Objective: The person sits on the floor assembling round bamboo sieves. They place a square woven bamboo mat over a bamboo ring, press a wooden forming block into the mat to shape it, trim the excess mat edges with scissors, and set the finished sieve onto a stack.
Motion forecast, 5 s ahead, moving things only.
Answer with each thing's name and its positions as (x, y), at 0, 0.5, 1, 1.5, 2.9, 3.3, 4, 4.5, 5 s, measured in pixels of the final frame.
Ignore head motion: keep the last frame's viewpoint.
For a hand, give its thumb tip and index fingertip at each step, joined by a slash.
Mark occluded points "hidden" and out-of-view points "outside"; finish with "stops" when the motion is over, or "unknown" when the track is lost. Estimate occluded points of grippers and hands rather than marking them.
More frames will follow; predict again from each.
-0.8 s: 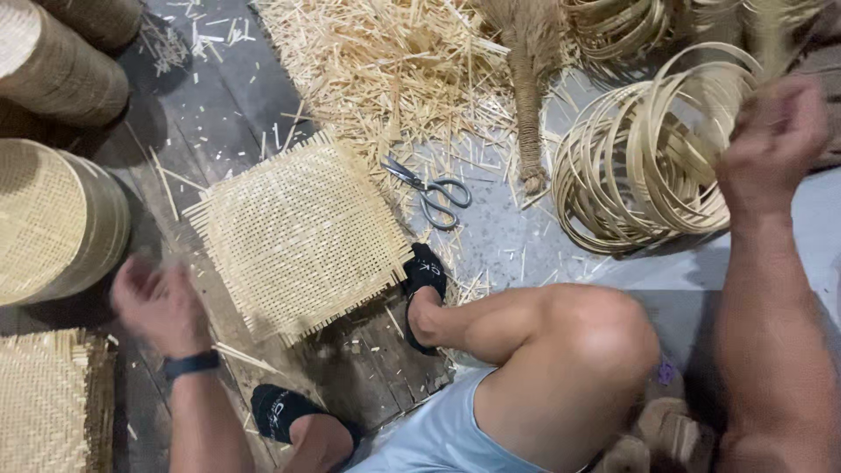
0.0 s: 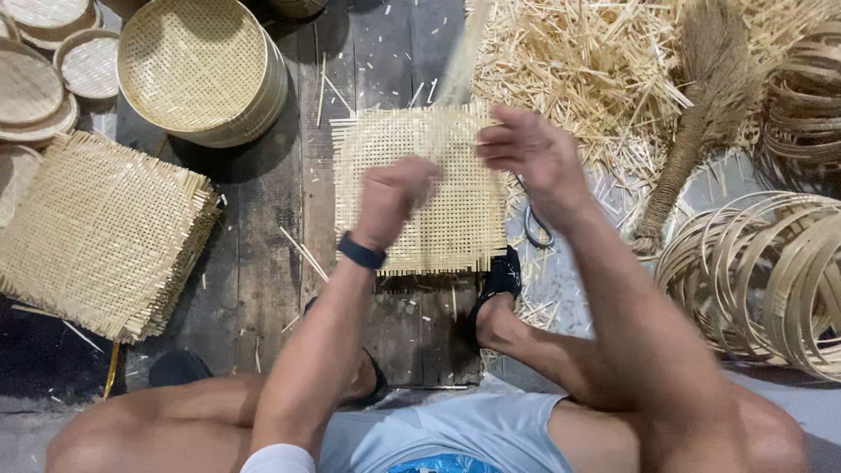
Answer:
thin bamboo ring: (449, 105) (430, 186) (419, 179) (422, 195) (420, 196) (428, 197) (421, 206) (417, 207) (419, 190)
left hand: (425, 172)/(435, 176) (323, 138)/(335, 162) (321, 170)/(332, 178) (351, 203)/(346, 188) (366, 171)/(354, 158) (423, 133)/(424, 131) (419, 138)/(411, 154) (373, 145)/(368, 172) (313, 175)/(316, 191)
right hand: (535, 117)/(514, 118) (539, 125)/(534, 160) (507, 170)/(507, 164) (492, 194)/(495, 180) (439, 229)/(455, 184) (396, 280)/(397, 235) (476, 148)/(475, 162) (476, 159)/(473, 183) (580, 155)/(603, 176)

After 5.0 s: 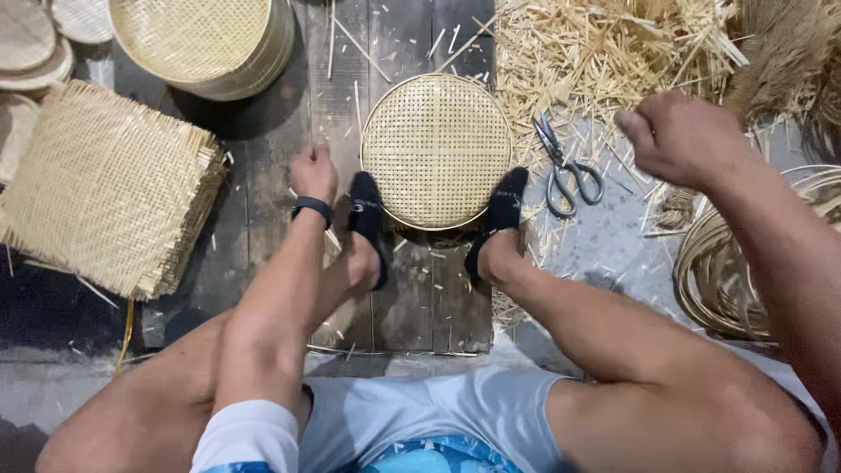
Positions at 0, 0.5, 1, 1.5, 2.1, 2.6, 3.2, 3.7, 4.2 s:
thin bamboo ring: (436, 152) (434, 168) (442, 165) (441, 173) (441, 193) (437, 195) (437, 192) (440, 186) (440, 186)
square woven bamboo mat: (436, 151) (434, 166) (443, 160) (442, 169) (442, 191) (439, 192) (437, 190) (442, 182) (442, 182)
round wooden forming block: hidden hidden (442, 162) (441, 170) (441, 192) (436, 195) (436, 190) (440, 183) (440, 183)
large metal scissors: (561, 166) (561, 166) (561, 166) (561, 166) (561, 166) (561, 166) (561, 166) (556, 182) (523, 205)
left hand: (323, 133)/(326, 151) (348, 134)/(366, 144) (378, 163)/(380, 165) (428, 197)/(394, 163) (383, 178)/(351, 168) (374, 200)/(361, 210) (394, 236)/(388, 241) (483, 178)/(422, 154) (493, 171)/(428, 157)
right hand: (620, 119)/(643, 143) (515, 136)/(496, 151) (513, 153)/(513, 145) (447, 161)/(441, 120) (503, 186)/(515, 178) (494, 213)/(499, 211) (490, 225)/(493, 226) (558, 223)/(576, 202) (519, 226)/(540, 225)

